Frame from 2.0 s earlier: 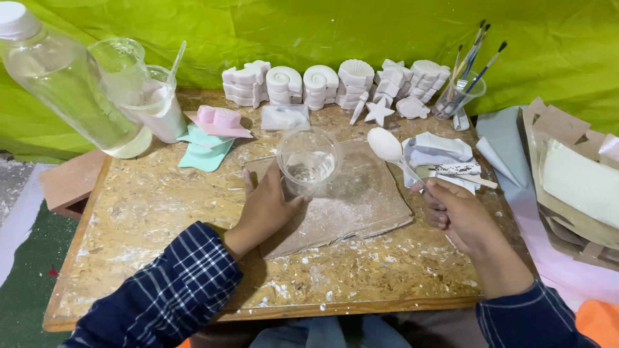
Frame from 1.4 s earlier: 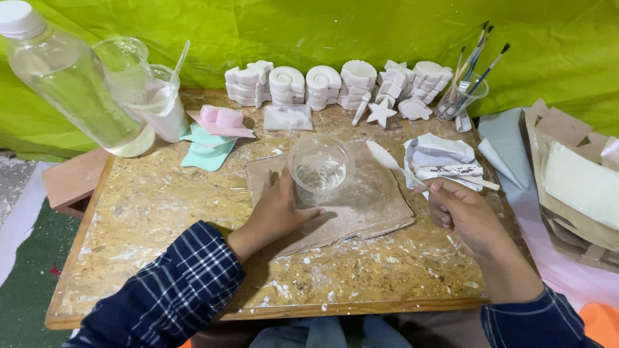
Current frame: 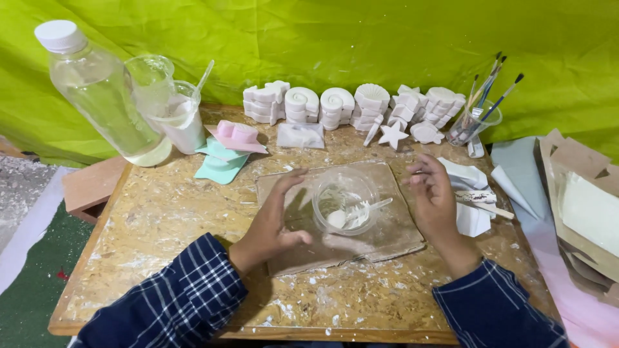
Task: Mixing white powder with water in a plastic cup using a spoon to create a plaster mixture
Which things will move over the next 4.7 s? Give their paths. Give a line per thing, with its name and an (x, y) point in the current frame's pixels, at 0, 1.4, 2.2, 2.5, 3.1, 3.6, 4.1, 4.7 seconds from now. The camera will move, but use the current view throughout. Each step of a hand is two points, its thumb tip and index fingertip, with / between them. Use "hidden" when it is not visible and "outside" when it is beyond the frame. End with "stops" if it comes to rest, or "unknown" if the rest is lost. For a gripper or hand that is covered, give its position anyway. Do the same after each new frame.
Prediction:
plastic cup of white powder: (181, 119) (180, 117) (281, 166) (278, 167) (283, 172) (289, 176) (291, 172) (292, 166)
clear plastic powder spoon: (198, 89) (202, 94) (309, 166) (302, 173) (299, 176) (303, 178) (303, 180) (318, 158)
left hand: (318, 244)/(305, 176) (182, 119)/(170, 121) (275, 179)/(266, 170) (298, 191)/(248, 150) (299, 192)/(254, 146) (301, 197)/(263, 151) (304, 195)/(261, 149) (309, 192)/(268, 141)
right hand: (416, 176)/(420, 155) (399, 188)/(399, 165) (400, 186)/(399, 166) (399, 179)/(406, 153) (314, 183)/(307, 171) (327, 178)/(316, 174) (324, 184)/(314, 181) (359, 137)/(343, 141)

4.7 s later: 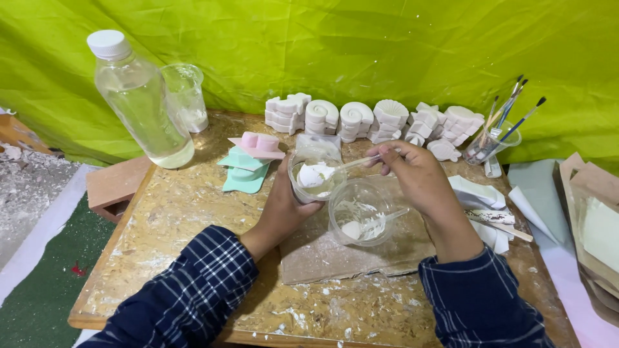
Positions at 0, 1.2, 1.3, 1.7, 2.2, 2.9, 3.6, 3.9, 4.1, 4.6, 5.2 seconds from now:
plastic cup of white powder: (315, 174) (305, 168) (305, 168) (305, 167) (303, 168) (302, 168) (313, 170) stops
clear plastic powder spoon: (342, 167) (390, 185) (377, 190) (367, 206) (367, 204) (395, 186) (331, 165) (335, 173) (337, 176) (339, 168) (347, 152)
left hand: (329, 201)/(293, 149) (319, 194)/(282, 145) (319, 194)/(283, 145) (319, 194)/(282, 145) (319, 193)/(282, 145) (318, 195)/(280, 146) (326, 200)/(293, 142) stops
right hand: (385, 149)/(368, 152) (429, 146)/(418, 158) (405, 163)/(394, 176) (388, 204)/(373, 205) (396, 203)/(378, 204) (458, 165)/(441, 169) (367, 165)/(352, 163) (371, 165)/(358, 169) (372, 166)/(359, 169) (381, 145)/(366, 152) (398, 131)/(381, 135)

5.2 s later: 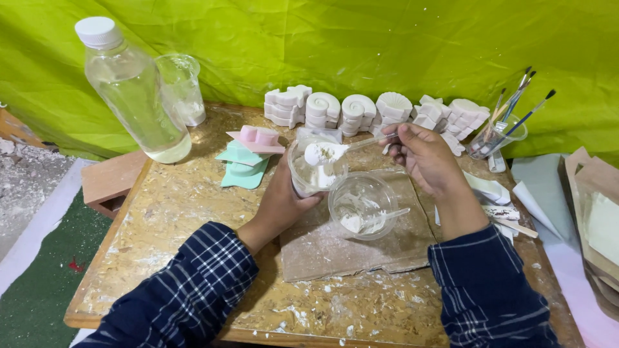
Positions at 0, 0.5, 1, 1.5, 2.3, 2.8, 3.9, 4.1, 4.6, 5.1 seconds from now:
clear plastic powder spoon: (350, 147) (376, 152) (376, 188) (373, 192) (380, 141) (339, 163) (343, 150) (340, 155) (340, 156) (344, 150)
right hand: (403, 125)/(385, 129) (434, 118)/(415, 125) (409, 168)/(394, 172) (408, 184)/(388, 189) (447, 120)/(430, 126) (369, 154)/(356, 158) (389, 131)/(373, 134) (375, 140)/(362, 140) (380, 139)/(364, 142) (396, 129)/(380, 133)

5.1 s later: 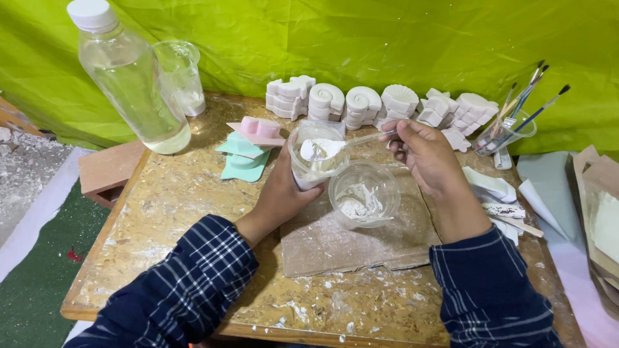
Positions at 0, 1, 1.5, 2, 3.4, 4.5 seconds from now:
plastic mixing spoon: (365, 219) (365, 219) (365, 219) (365, 219) (365, 219) (379, 205)
plastic cup of white powder: (317, 157) (318, 156) (317, 155) (316, 155) (235, 115) (238, 80)
clear plastic powder spoon: (348, 143) (382, 186) (382, 181) (384, 179) (274, 87) (262, 61)
left hand: (326, 189)/(293, 129) (325, 188)/(296, 132) (324, 187)/(297, 133) (324, 188)/(293, 132) (267, 122)/(200, 95) (254, 97)/(209, 77)
right hand: (403, 123)/(386, 127) (430, 171)/(409, 178) (427, 174)/(408, 178) (438, 176)/(413, 183) (483, 108)/(481, 90) (384, 221)/(377, 199)

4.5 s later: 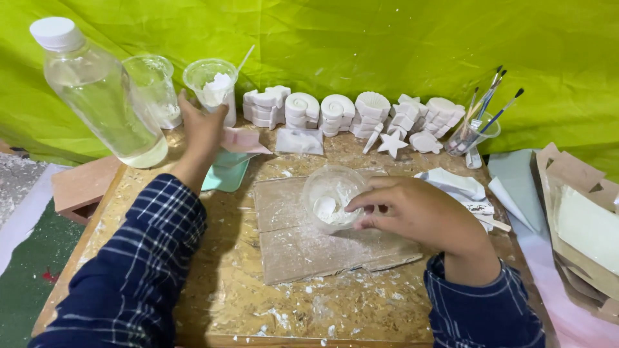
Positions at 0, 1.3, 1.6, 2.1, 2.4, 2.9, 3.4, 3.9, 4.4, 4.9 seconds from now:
clear plastic mixing cup: (334, 200) (320, 205) (317, 205) (313, 197) (311, 191) (313, 189) (306, 178) (308, 175) stops
plastic mixing spoon: (339, 212) (332, 194) (332, 194) (324, 200) (327, 174) (337, 196) (334, 187) (336, 181) (333, 179) (339, 173)
left hand: (229, 108)/(184, 90) (329, 227)/(302, 182) (330, 221)/(306, 181) (326, 218)/(294, 167) (325, 215)/(293, 164) (320, 206)/(289, 171) (307, 187)/(291, 157) (300, 191)/(296, 160) (306, 189)/(294, 159) (315, 195)/(284, 162)
right hand: (355, 225)/(349, 204) (355, 183)/(343, 182) (335, 192)/(328, 185) (335, 193)/(330, 192) (355, 175)/(347, 167) (377, 216)/(371, 205) (371, 211)/(371, 207) (372, 208)/(371, 203) (369, 205)/(365, 197) (376, 206)/(368, 190)

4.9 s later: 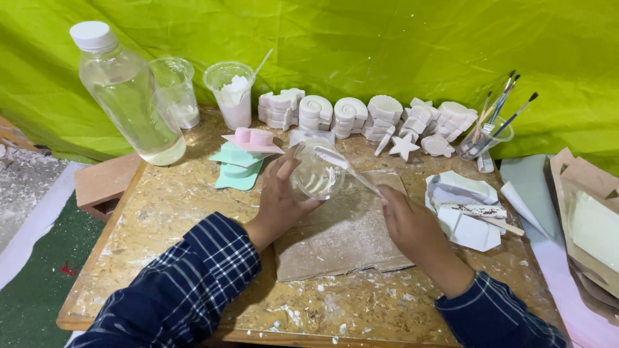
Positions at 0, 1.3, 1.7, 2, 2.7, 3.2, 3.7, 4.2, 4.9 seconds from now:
clear plastic mixing cup: (317, 171) (323, 172) (324, 172) (326, 172) (323, 171) (331, 171) (332, 169) (333, 170) (338, 171)
plastic mixing spoon: (352, 172) (353, 175) (392, 153) (360, 171) (354, 177) (368, 163) (369, 162) (363, 174) (383, 161)
left hand: (327, 194)/(298, 160) (331, 198)/(303, 147) (332, 196)/(302, 148) (331, 197)/(303, 151) (329, 198)/(300, 156) (332, 198)/(305, 157) (336, 198)/(306, 150) (333, 197)/(311, 148) (326, 202)/(315, 160)
right hand: (387, 206)/(379, 190) (389, 210)/(370, 188) (407, 197)/(404, 174) (396, 204)/(383, 186) (396, 209)/(376, 199) (404, 200)/(388, 189) (406, 198)/(393, 176) (398, 202)/(383, 190) (417, 189)/(401, 182)

